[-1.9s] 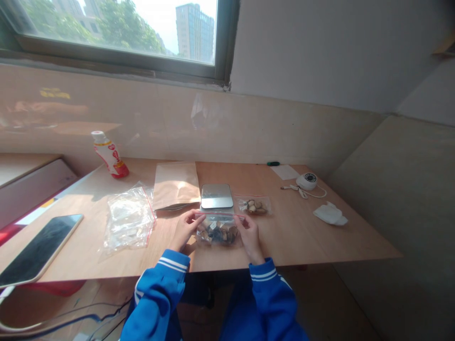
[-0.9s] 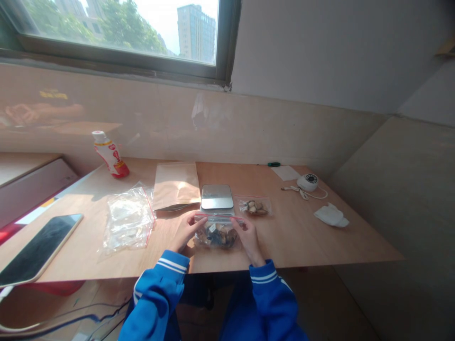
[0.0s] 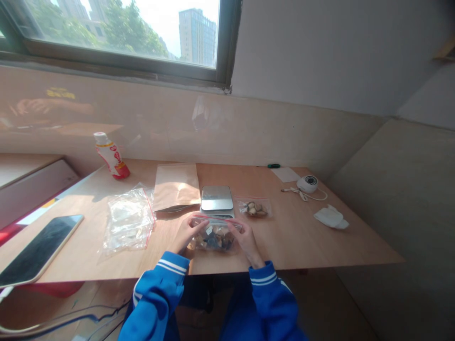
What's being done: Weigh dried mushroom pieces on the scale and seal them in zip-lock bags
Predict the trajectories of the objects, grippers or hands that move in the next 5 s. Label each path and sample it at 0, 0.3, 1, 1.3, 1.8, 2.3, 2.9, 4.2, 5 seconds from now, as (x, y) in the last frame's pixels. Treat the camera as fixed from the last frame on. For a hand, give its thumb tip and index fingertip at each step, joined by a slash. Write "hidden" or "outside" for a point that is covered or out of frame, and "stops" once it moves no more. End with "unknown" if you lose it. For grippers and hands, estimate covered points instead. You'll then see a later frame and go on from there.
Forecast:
left hand: (208, 221)/(207, 218) (209, 221)/(207, 220) (211, 223)/(209, 218) (213, 225)/(212, 224) (214, 224)/(212, 224) (215, 225)/(214, 223) (213, 224)/(212, 224) (215, 227)/(213, 228) (212, 225)/(211, 227)
right hand: (228, 224)/(226, 221) (227, 225)/(226, 225) (229, 224)/(227, 223) (225, 225)/(224, 224) (225, 225)/(224, 225) (223, 225)/(222, 224) (221, 226)/(220, 224) (219, 228)/(217, 229) (219, 227)/(220, 232)

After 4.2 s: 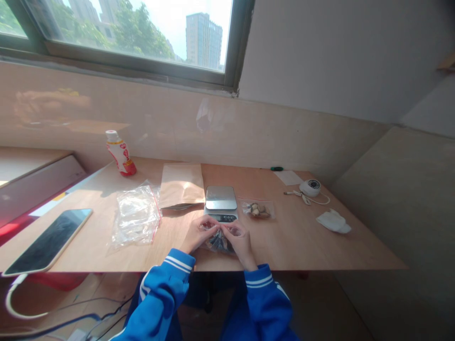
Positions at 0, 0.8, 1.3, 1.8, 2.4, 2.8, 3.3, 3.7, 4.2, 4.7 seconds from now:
filled zip-lock bag of mushrooms: (218, 240) (219, 240) (220, 237) (219, 235) (262, 233) (265, 220) stops
pale dried mushroom slice: hidden hidden hidden hidden (217, 230) (217, 230) (217, 230) (213, 230) (225, 199) (228, 201)
left hand: (220, 225)/(218, 227) (217, 223)/(216, 226) (214, 218)/(213, 225) unknown
right hand: (223, 227)/(221, 227) (224, 226)/(225, 231) (233, 221)/(226, 221) (242, 219)/(228, 224) (279, 221)/(276, 217) (280, 218)/(291, 210) (233, 230)/(228, 215) (218, 234)/(208, 230) (230, 203)/(226, 198) (241, 220)/(233, 220)

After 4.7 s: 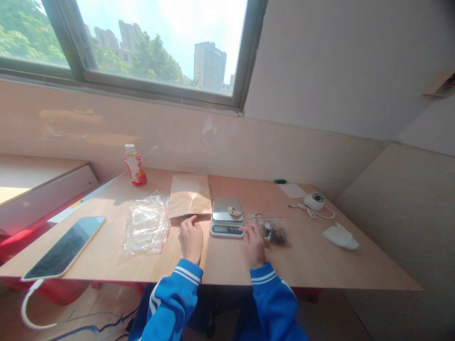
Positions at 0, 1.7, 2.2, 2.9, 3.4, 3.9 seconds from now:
left hand: (195, 223)/(196, 217) (201, 220)/(197, 221) (203, 216)/(195, 221) (194, 220)/(190, 221) (200, 207)/(190, 207) (199, 227)/(196, 226)

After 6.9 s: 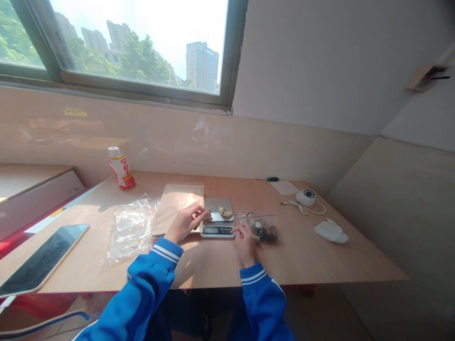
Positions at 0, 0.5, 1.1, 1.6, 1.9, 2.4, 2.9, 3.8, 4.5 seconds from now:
handful of dark dried mushroom pieces: (205, 216) (216, 210) (213, 209) (213, 208) stops
left hand: (208, 213)/(206, 217) (221, 208)/(219, 200) (214, 210)/(212, 197) (215, 207)/(212, 202) (215, 203)/(212, 198) (208, 198)/(207, 200) (212, 198)/(213, 198) (211, 207)/(214, 205) (195, 220)/(201, 218)
right hand: (240, 231)/(232, 235) (239, 232)/(231, 234) (238, 231)/(231, 233) (238, 231)/(231, 233) (239, 232)/(231, 233) (238, 232)/(231, 234) (239, 232)/(231, 234) (230, 229)/(229, 213) (232, 227)/(234, 213)

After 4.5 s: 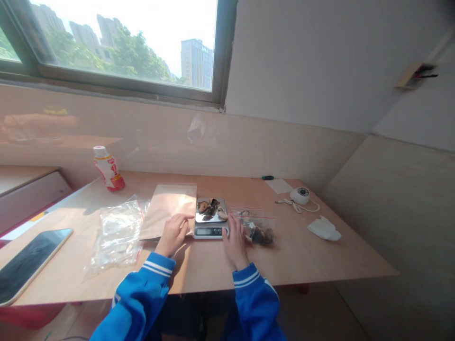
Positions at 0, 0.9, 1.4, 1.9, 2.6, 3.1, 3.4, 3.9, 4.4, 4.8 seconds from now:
flat dark mushroom slice: hidden hidden hidden hidden hidden (162, 242) (159, 243) (167, 252) stops
small brown mushroom piece: hidden hidden hidden hidden (162, 235) (158, 237) (156, 237) (162, 241) (180, 230) (194, 221)
left hand: (186, 222)/(194, 220) (168, 235)/(170, 239) (165, 223)/(171, 216) (164, 231)/(160, 233) (164, 236)/(156, 231) (160, 239)/(155, 233) (160, 242)/(154, 234) (167, 241)/(161, 235) (161, 236)/(162, 233) (192, 216)/(192, 212)

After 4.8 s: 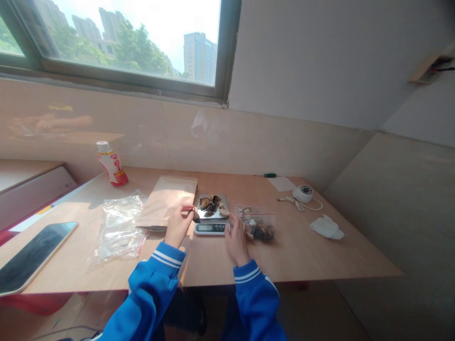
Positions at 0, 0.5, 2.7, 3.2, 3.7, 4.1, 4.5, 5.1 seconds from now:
empty clear zip-lock bag: hidden hidden (125, 204) (203, 234) (206, 238) (208, 232) (194, 214) (189, 217)
left hand: (194, 211)/(194, 208) (197, 209)/(197, 208) (132, 214)/(131, 214) (202, 256)/(206, 249) (197, 256)/(195, 236) (186, 247)/(190, 246) (186, 226)/(185, 224) (179, 228)/(180, 226)
right hand: (229, 226)/(230, 213) (229, 226)/(230, 213) (232, 225)/(229, 217) (223, 250)/(221, 246) (204, 255)/(210, 253) (226, 241)/(230, 243) (229, 220)/(228, 212) (226, 214)/(225, 209)

